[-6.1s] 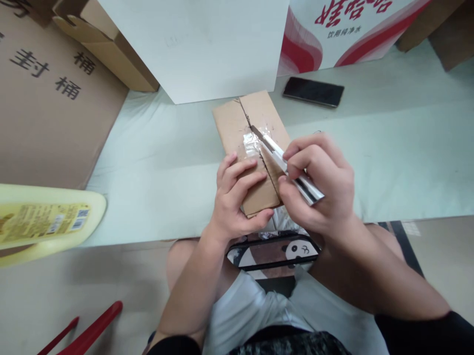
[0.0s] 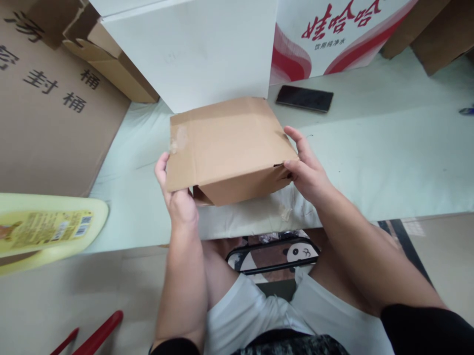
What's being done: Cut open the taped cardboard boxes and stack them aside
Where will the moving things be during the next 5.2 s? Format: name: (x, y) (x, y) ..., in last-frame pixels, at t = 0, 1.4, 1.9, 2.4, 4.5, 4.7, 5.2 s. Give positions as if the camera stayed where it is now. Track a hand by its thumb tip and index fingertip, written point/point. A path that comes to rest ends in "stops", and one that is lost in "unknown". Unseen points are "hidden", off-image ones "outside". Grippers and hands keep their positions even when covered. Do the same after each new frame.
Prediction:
small brown taped cardboard box: (230, 151) (225, 192) (219, 175) (219, 172) hidden hidden (241, 193)
right hand: (279, 160)/(281, 130) (282, 173)/(268, 156) (291, 149)/(285, 147) (282, 161)/(282, 156) unknown

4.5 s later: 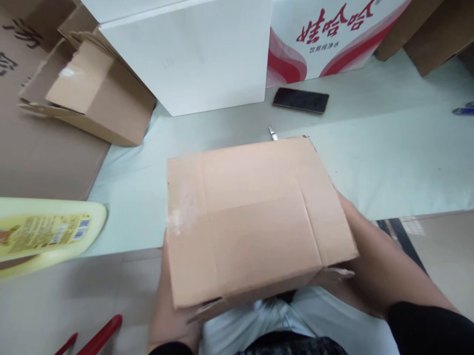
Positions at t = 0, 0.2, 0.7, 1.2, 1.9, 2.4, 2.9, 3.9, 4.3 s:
small brown taped cardboard box: hidden hidden (238, 195) (234, 203) (247, 127) outside outside outside outside

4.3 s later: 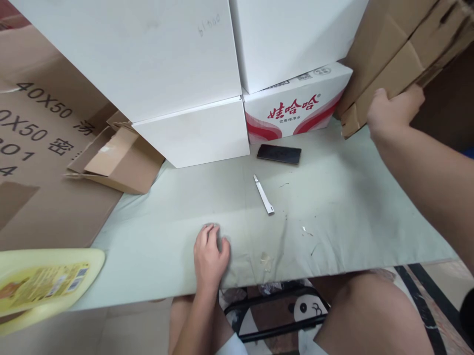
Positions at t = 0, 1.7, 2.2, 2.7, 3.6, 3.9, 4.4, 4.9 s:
small brown taped cardboard box: (396, 57) hidden hidden (356, 90) (347, 111) stops
long brown taped cardboard box: (120, 163) (120, 163) (120, 163) (120, 163) (120, 163) (120, 163) (130, 165) (136, 162)
left hand: (221, 237)/(220, 227) (220, 238)/(218, 227) (220, 240)/(218, 228) (221, 239)/(219, 228) (225, 239)/(223, 228) (211, 234)/(215, 228) (135, 167)/(136, 160) (151, 140)/(139, 131)

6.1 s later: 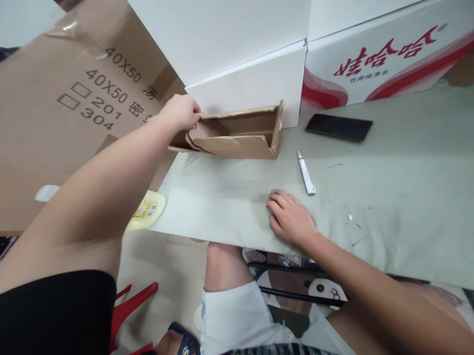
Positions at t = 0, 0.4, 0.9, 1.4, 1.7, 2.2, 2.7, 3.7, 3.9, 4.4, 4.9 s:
long brown taped cardboard box: (233, 133) (240, 131) (257, 155) (285, 170) (291, 162) (281, 162) (276, 168) (280, 175) stops
left hand: (200, 117)/(198, 121) (234, 134)/(230, 118) (249, 169)/(252, 174) (267, 192)/(271, 198) (264, 190)/(274, 189) (244, 177)/(240, 176) (250, 176)/(231, 153) (238, 163)/(245, 155) stops
right hand: (271, 213)/(268, 207) (271, 214)/(266, 208) (306, 183)/(311, 165) (343, 169)/(320, 177) (355, 149)/(319, 139) (314, 152)/(312, 138) (302, 159)/(315, 131) (339, 149)/(340, 136) (336, 139)/(342, 118) (326, 137)/(341, 123) (343, 116)/(345, 127)

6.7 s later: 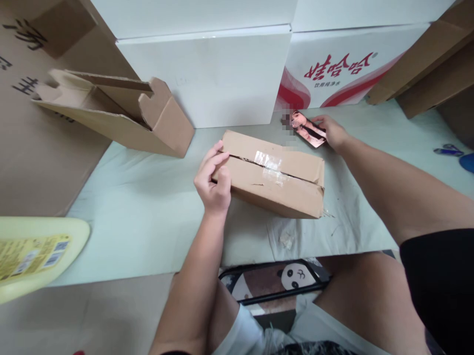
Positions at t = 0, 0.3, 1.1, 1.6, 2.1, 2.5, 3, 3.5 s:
long brown taped cardboard box: (273, 176) (273, 176) (272, 176) (273, 177) (274, 176) (274, 176) (274, 176) (292, 181)
black smartphone: (307, 128) hidden hidden (304, 129) (301, 128) (296, 122) stops
left hand: (224, 164)/(231, 155) (223, 164)/(231, 155) (224, 164)/(232, 156) (223, 164)/(231, 156) (224, 165)/(232, 156) (223, 165)/(232, 157) (223, 164)/(231, 156) (226, 170)/(238, 171)

